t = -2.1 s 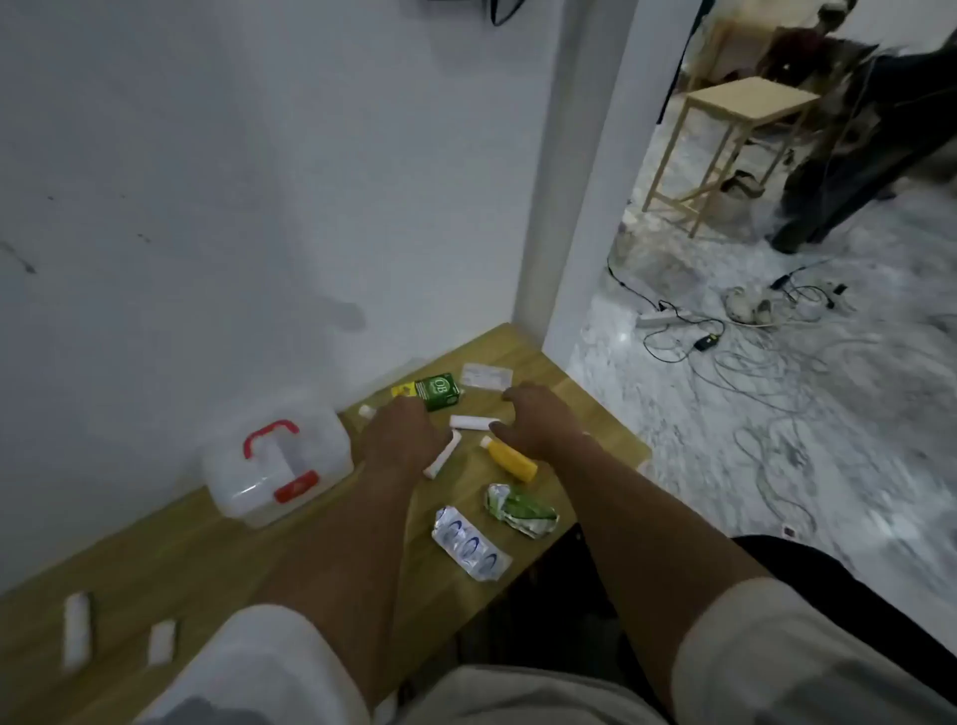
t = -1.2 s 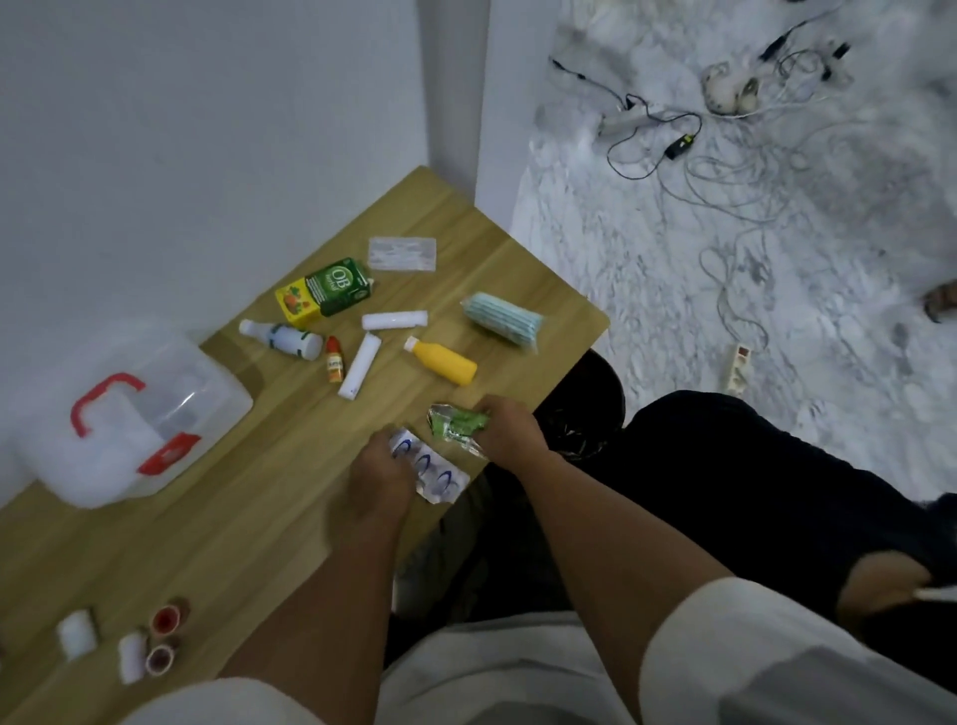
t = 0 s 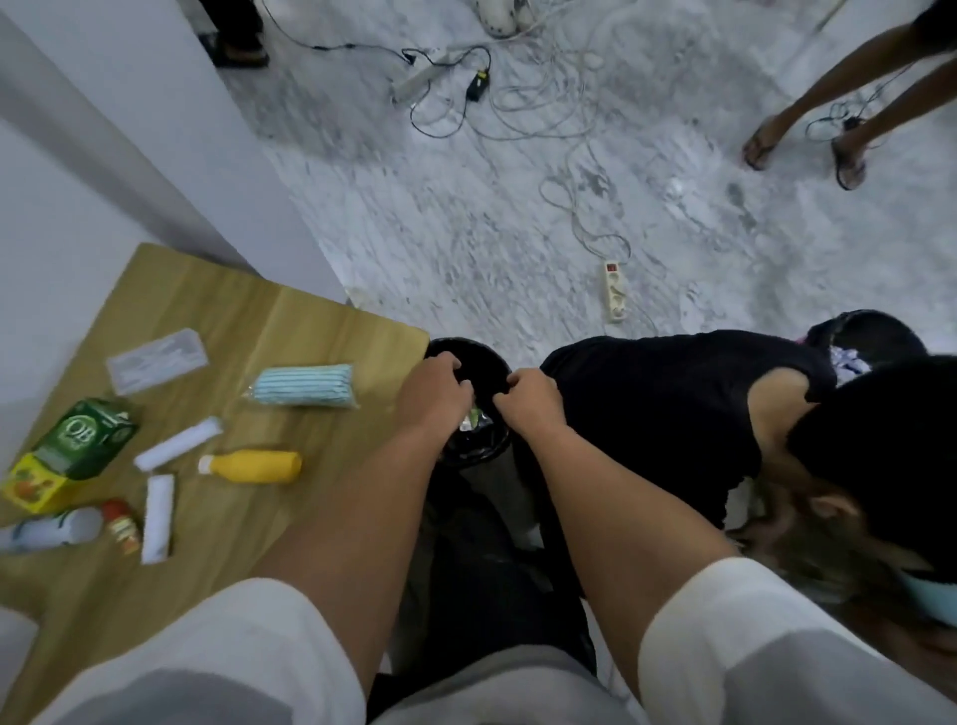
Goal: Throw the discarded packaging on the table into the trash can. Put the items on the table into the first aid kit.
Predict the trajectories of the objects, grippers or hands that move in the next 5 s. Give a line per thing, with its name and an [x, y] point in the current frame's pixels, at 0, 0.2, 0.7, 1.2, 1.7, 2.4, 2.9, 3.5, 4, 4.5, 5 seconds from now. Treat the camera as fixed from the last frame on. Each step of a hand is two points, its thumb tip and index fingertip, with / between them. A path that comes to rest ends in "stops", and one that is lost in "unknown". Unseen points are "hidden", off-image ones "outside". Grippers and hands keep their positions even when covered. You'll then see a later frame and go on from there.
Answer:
white first aid kit with red latch: [12, 650] [12, 650] [12, 650] [12, 650] outside outside [67, 706] [135, 658] [160, 655] [161, 633] [157, 636]
left hand: [464, 377]/[454, 360] [406, 374]/[395, 354] outside outside outside outside outside outside outside outside outside
right hand: [499, 403]/[506, 401] [439, 388]/[455, 384] outside outside outside outside outside outside outside outside/[3, 580] [34, 596]/[111, 543]

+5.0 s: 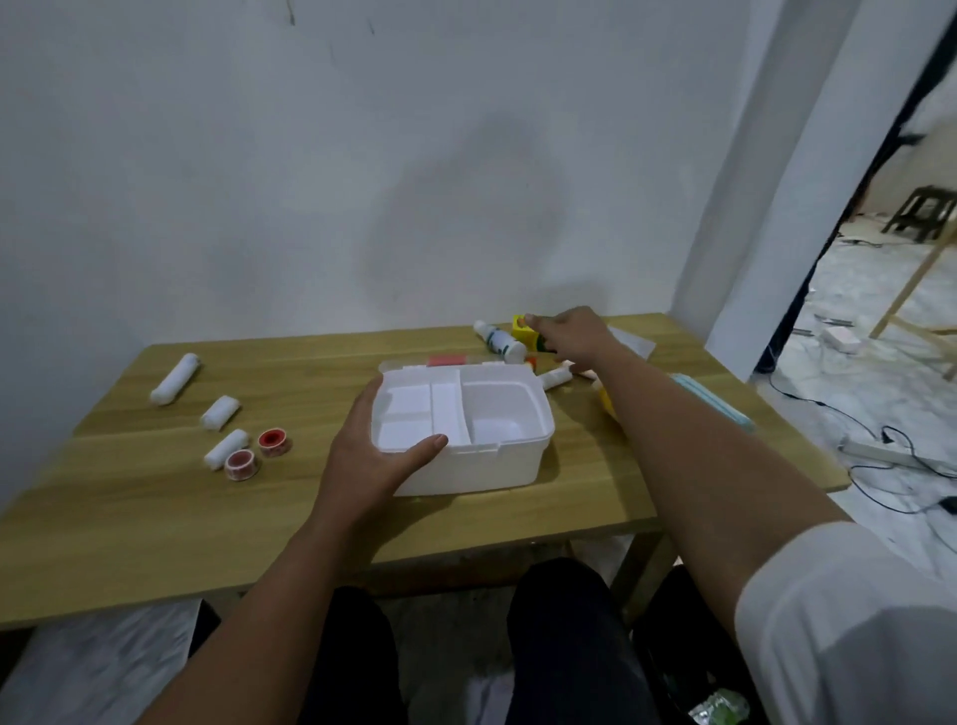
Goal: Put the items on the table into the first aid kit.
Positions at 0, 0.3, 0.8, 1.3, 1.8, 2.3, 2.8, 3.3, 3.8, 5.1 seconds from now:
white first aid kit with red latch: [462, 428] [464, 416] [467, 410] [469, 417] [468, 425] [464, 421] [467, 415] [466, 407] [466, 410] [463, 418]
green and yellow carton: [529, 333] [545, 330] [539, 332] [541, 311] [517, 386] [476, 400] [481, 410] stops
flat translucent packet: [634, 342] [634, 342] [634, 342] [634, 342] [634, 342] [634, 342] [634, 342] [612, 338] [602, 324] hidden
left hand: [444, 441]/[379, 375] [445, 428]/[386, 368] [450, 443]/[401, 360] [450, 433]/[423, 365] [450, 436]/[420, 380] [450, 433]/[410, 367] [447, 430]/[400, 361] [445, 429]/[408, 352] [443, 428]/[413, 361] [441, 430]/[406, 358]
right hand: [523, 315]/[545, 347] [564, 341]/[568, 325] [557, 348]/[563, 328] [560, 333]/[558, 298] [548, 393]/[524, 351] [490, 421]/[475, 412] [496, 373]/[495, 351] [623, 355]/[634, 327] [615, 347]/[634, 325] [472, 418]/[467, 382]

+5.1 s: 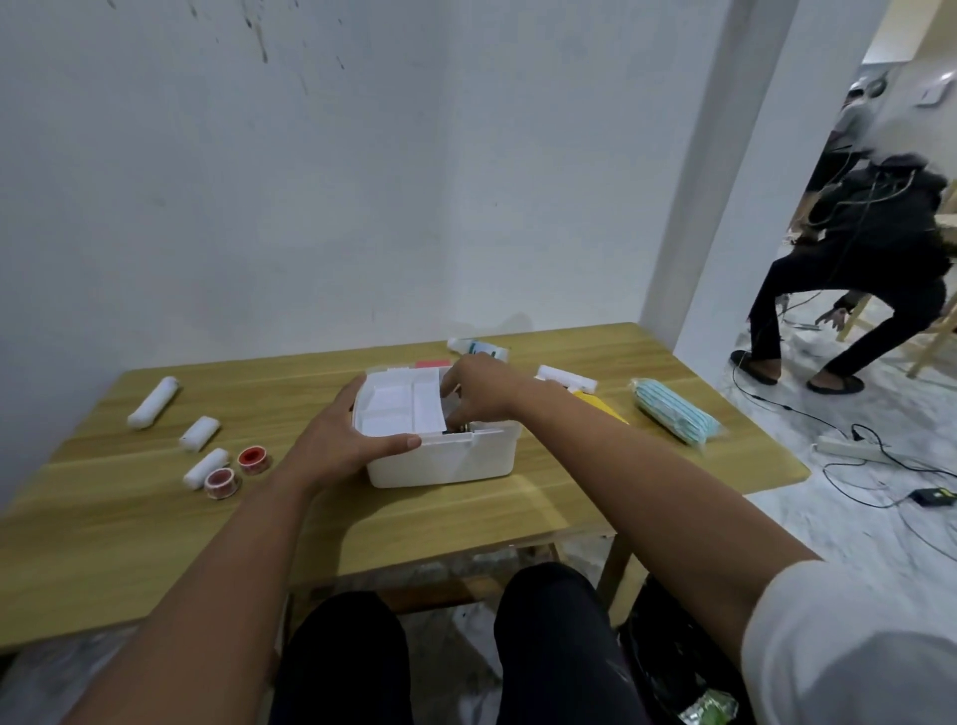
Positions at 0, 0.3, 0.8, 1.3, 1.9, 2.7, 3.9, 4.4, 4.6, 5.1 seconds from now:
pack of blue face masks: [674, 411] [669, 410] [664, 408] [568, 333] [481, 421] hidden hidden hidden hidden hidden
yellow bottle with white cap: [601, 405] [601, 405] [601, 405] [601, 405] hidden hidden [598, 421] [538, 332] [492, 329] [473, 375]
right hand: [448, 428]/[443, 394] [499, 355]/[501, 348] [671, 433]/[680, 407] [564, 353]/[565, 321] [495, 429]/[485, 404] [460, 433]/[468, 422] [582, 427]/[598, 407] [521, 333]/[540, 306] [476, 330]/[496, 301] [465, 388]/[473, 353]

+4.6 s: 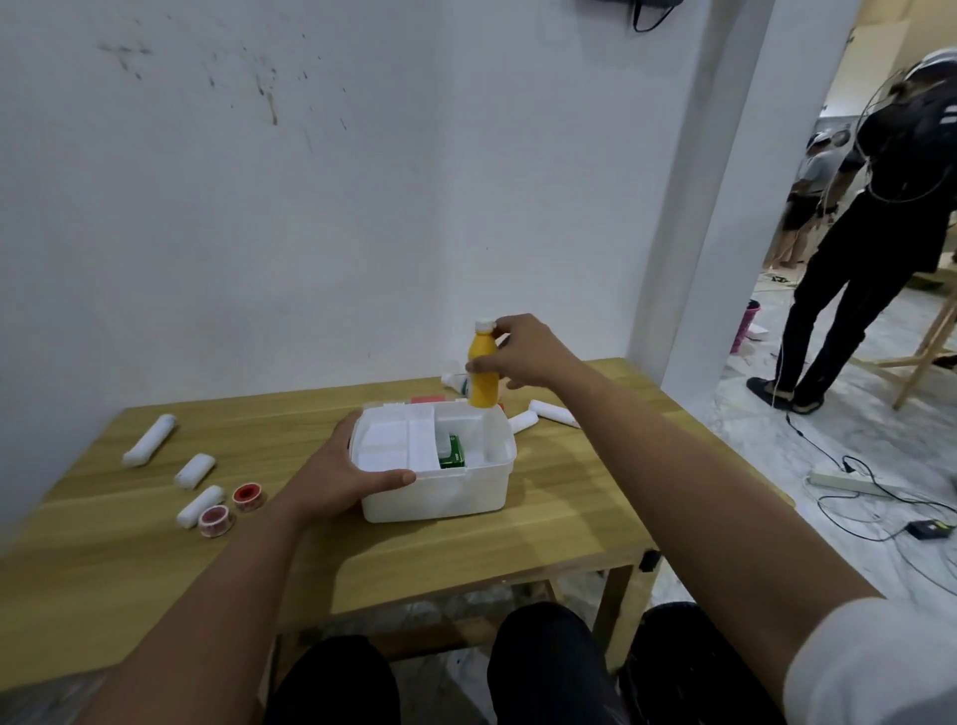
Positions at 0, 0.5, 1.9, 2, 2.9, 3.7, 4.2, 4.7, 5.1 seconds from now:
yellow bottle with white cap: [483, 366] [466, 411] [474, 431] stops
white spray bottle with blue label: [455, 383] [455, 383] [457, 376] [458, 375] [492, 351] [484, 431] [490, 446] stops
right hand: [468, 367]/[487, 339] [458, 423]/[466, 389] [472, 405]/[476, 383] [475, 401]/[479, 381] [489, 364]/[497, 340] [483, 441]/[479, 417] [514, 383]/[513, 384] [504, 406]/[507, 401] [509, 396]/[512, 391]

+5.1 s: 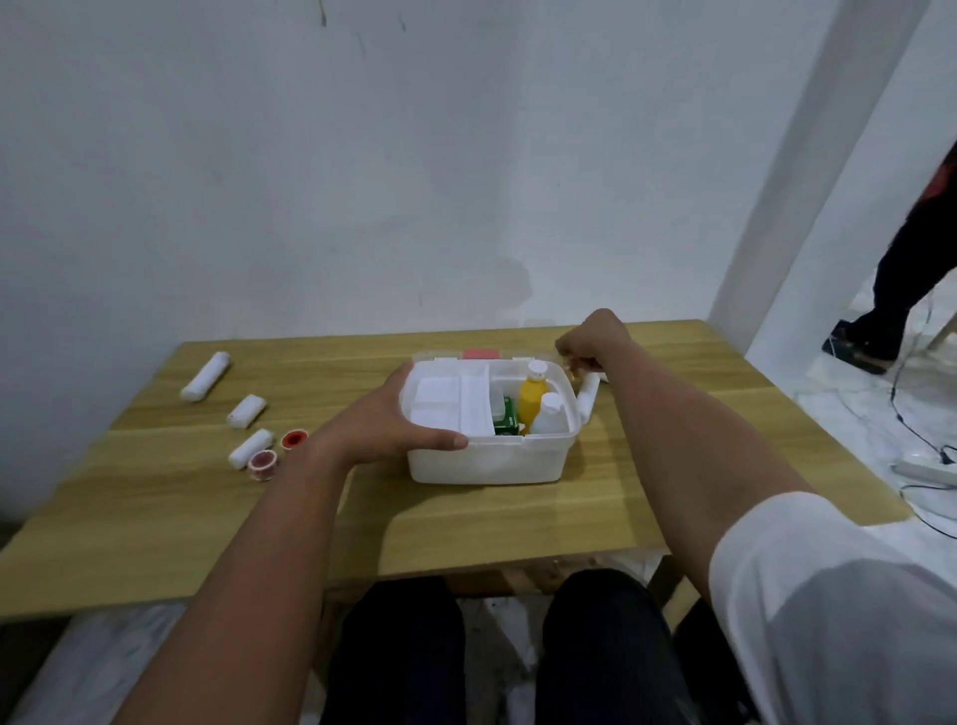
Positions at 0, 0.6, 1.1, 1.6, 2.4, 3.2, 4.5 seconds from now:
small orange bottle with red cap: [576, 368] [525, 350] [525, 419] hidden hidden hidden hidden
pair of long white bandage rolls: [589, 392] [589, 392] [589, 392] [589, 392] [586, 377] [588, 382] [553, 388]
left hand: [463, 438]/[440, 365] [461, 441]/[433, 369] [463, 441]/[435, 368] [462, 440]/[436, 368] [461, 442]/[440, 368] [465, 439]/[437, 369] [470, 456]/[433, 382]
right hand: [573, 358]/[577, 353] [533, 335]/[531, 330] [530, 415]/[527, 388] [523, 368]/[536, 368] [584, 409]/[605, 395] [595, 399]/[614, 394] [540, 416]/[566, 392]

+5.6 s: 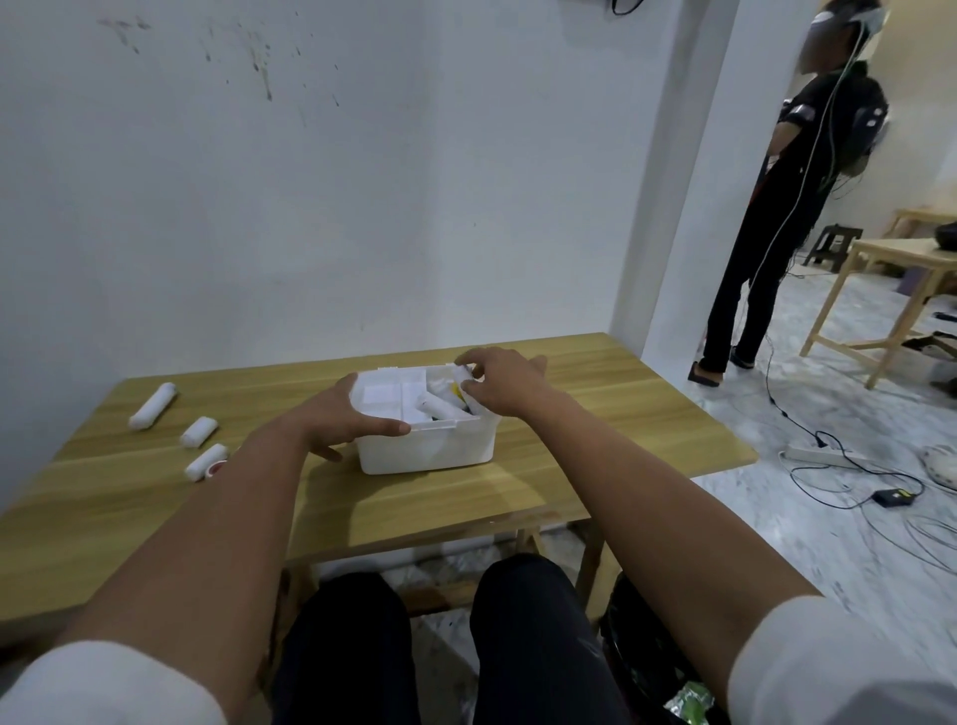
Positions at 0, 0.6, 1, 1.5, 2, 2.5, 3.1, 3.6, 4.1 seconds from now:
white first aid kit with red latch: [425, 420] [425, 421] [424, 420] [424, 419] [427, 416] [426, 416] [422, 411] [399, 397] [386, 386]
pair of short white gauze rolls: [202, 447] [202, 447] [202, 447] [202, 447] [202, 447] [209, 460] [214, 430] [219, 427] [277, 352]
left hand: [413, 428]/[375, 383] [411, 429]/[376, 384] [412, 430]/[375, 382] [412, 430]/[376, 382] [406, 421]/[376, 376] [213, 436]/[210, 444] [217, 435]/[209, 449] [232, 430]/[204, 436] [291, 358]/[269, 352]
right hand: [467, 379]/[459, 363] [457, 383]/[450, 376] [445, 393]/[444, 385] [469, 402]/[476, 403] [454, 401]/[476, 349] [456, 423]/[474, 352] [447, 418]/[469, 351] [420, 401]/[455, 342] [410, 395]/[436, 338]

